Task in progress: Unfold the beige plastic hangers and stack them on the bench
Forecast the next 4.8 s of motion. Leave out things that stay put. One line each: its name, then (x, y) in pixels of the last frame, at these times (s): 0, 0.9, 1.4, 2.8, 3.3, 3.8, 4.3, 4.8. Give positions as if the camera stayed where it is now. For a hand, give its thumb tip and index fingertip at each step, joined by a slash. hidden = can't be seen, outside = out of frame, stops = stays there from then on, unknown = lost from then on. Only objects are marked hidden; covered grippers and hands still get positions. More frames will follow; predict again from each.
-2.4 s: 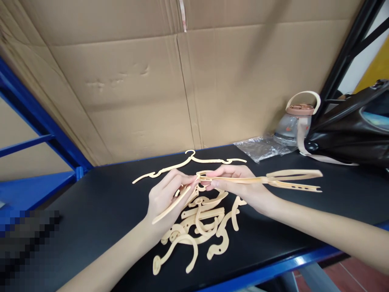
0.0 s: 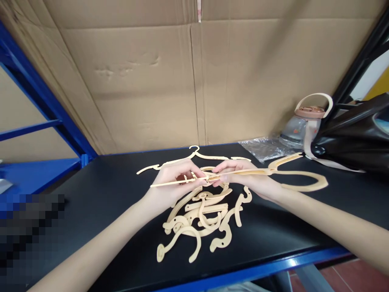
beige plastic hanger: (258, 172) (254, 173) (252, 171) (252, 161) (262, 158) (268, 154) (241, 150) (220, 135)
left hand: (206, 181)/(205, 181) (207, 203)/(216, 198) (210, 204)/(217, 205) (216, 192)/(216, 200) (205, 167)/(214, 174) (209, 187)/(220, 179) (199, 174)/(199, 174) (193, 165)/(189, 166)
right hand: (220, 179)/(214, 174) (221, 199)/(221, 197) (224, 198)/(224, 199) (221, 191)/(222, 192) (222, 166)/(222, 172) (227, 159)/(230, 171) (232, 153)/(222, 156) (249, 145)/(255, 143)

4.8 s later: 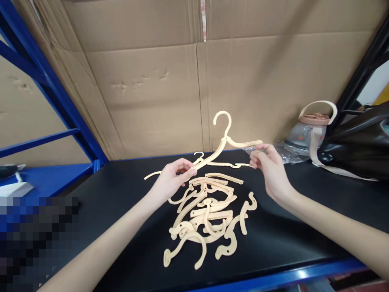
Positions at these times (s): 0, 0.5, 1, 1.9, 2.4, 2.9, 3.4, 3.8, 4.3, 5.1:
beige plastic hanger: (224, 142) (223, 143) (207, 158) (173, 177) (169, 174) (177, 175) (176, 178) (177, 183) (174, 186) (169, 190)
beige notched hanger end piece: (246, 210) (246, 210) (246, 210) (246, 210) (246, 210) (239, 178) (256, 150) (236, 178) (233, 171) (226, 176)
left hand: (199, 171)/(194, 172) (196, 172)/(191, 170) (201, 174)/(191, 183) (207, 186)/(216, 181) (200, 178)/(208, 177) (199, 184)/(212, 181) (201, 187)/(210, 187) (209, 189)/(211, 195) (208, 189)/(216, 186) (205, 185)/(215, 180)
right hand: (253, 152)/(258, 150) (236, 155)/(242, 154) (230, 173)/(226, 164) (235, 164)/(225, 169) (241, 186)/(241, 184) (252, 184)/(252, 187) (242, 161)/(239, 159) (236, 171)/(224, 169) (227, 177)/(227, 164) (229, 179)/(228, 181)

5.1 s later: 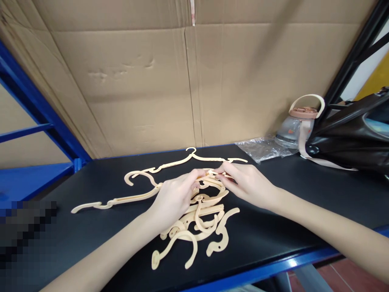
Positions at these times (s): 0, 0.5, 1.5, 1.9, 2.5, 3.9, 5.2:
beige plastic hanger: (156, 190) (158, 189) (159, 181) (158, 184) (192, 133) (193, 155) (192, 156)
left hand: (195, 182)/(206, 176) (197, 183)/(206, 178) (196, 186)/(206, 180) (198, 187)/(209, 181) (170, 155)/(169, 146) (165, 165)/(164, 167) (141, 174)/(146, 168)
right hand: (219, 175)/(219, 177) (226, 177)/(220, 180) (217, 182)/(219, 181) (216, 186)/(219, 184) (230, 151)/(230, 159) (226, 160)/(228, 159) (235, 159)/(232, 155)

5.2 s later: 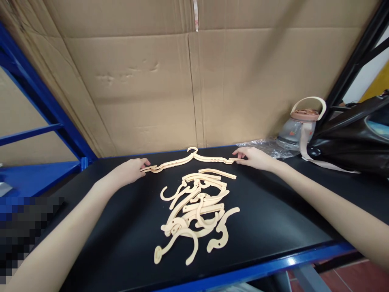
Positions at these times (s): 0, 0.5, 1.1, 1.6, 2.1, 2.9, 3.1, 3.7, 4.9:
beige hanger hook piece: (167, 199) (167, 199) (167, 199) (167, 199) (167, 199) (181, 181) (188, 174) (208, 174) (227, 153)
left hand: (144, 173)/(150, 167) (148, 169)/(150, 173) (148, 171)/(151, 168) (147, 170)/(147, 162) (176, 177)/(174, 175) (179, 179)/(178, 182) (187, 175)/(189, 177) (202, 185)/(203, 186) (174, 171)/(183, 165)
right hand: (236, 160)/(233, 156) (236, 157)/(235, 159) (235, 158)/(235, 160) (236, 159)/(234, 158) (226, 166)/(220, 162) (218, 179)/(213, 177) (217, 179)/(210, 176) (215, 179)/(219, 186) (228, 151)/(224, 159)

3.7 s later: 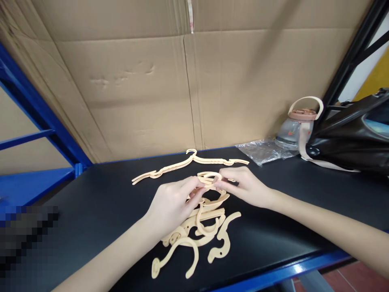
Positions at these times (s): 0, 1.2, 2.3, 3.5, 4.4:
beige hanger hook piece: (208, 178) (227, 156) (222, 171) (223, 182) (217, 192)
beige hanger arm piece: (201, 179) (201, 179) (161, 166) (176, 192) (177, 194)
left hand: (202, 190)/(203, 191) (173, 175)/(182, 169) (160, 151)/(162, 159) (204, 192)/(203, 194) (206, 193)/(208, 196)
right hand: (215, 184)/(219, 191) (227, 154)/(224, 162) (217, 181)/(225, 174) (215, 188)/(211, 188) (214, 192)/(211, 195)

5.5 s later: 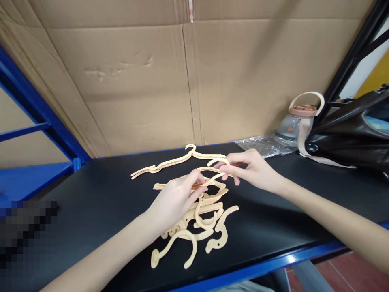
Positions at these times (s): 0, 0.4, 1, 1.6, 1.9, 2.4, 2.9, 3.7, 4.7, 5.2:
beige hanger hook piece: (219, 168) (197, 152) (192, 151) (184, 146) (185, 148) (191, 154) (196, 158) (194, 158) (200, 138) (206, 137)
beige hanger arm piece: (175, 186) (172, 182) (168, 180) (173, 171) (176, 182) (175, 188) (175, 189) (174, 191) (184, 168) (186, 161)
beige hanger arm piece: (213, 170) (213, 170) (213, 170) (211, 163) (207, 170) (208, 173) (206, 179) (204, 184) (210, 165) (218, 158)
left hand: (205, 186)/(205, 186) (194, 173)/(196, 169) (193, 170)/(192, 176) (189, 164)/(191, 169) (190, 164)/(193, 166) (192, 169)/(198, 172) (193, 175)/(198, 179) (194, 178)/(195, 183) (183, 160)/(188, 167) (183, 165)/(183, 169)
right hand: (219, 171)/(216, 174) (224, 157)/(226, 171) (217, 172)/(216, 164) (219, 161)/(217, 170) (215, 173)/(210, 173) (218, 173)/(206, 172) (217, 177)/(205, 177) (222, 181)/(205, 183) (218, 168)/(208, 162) (221, 162)/(217, 154)

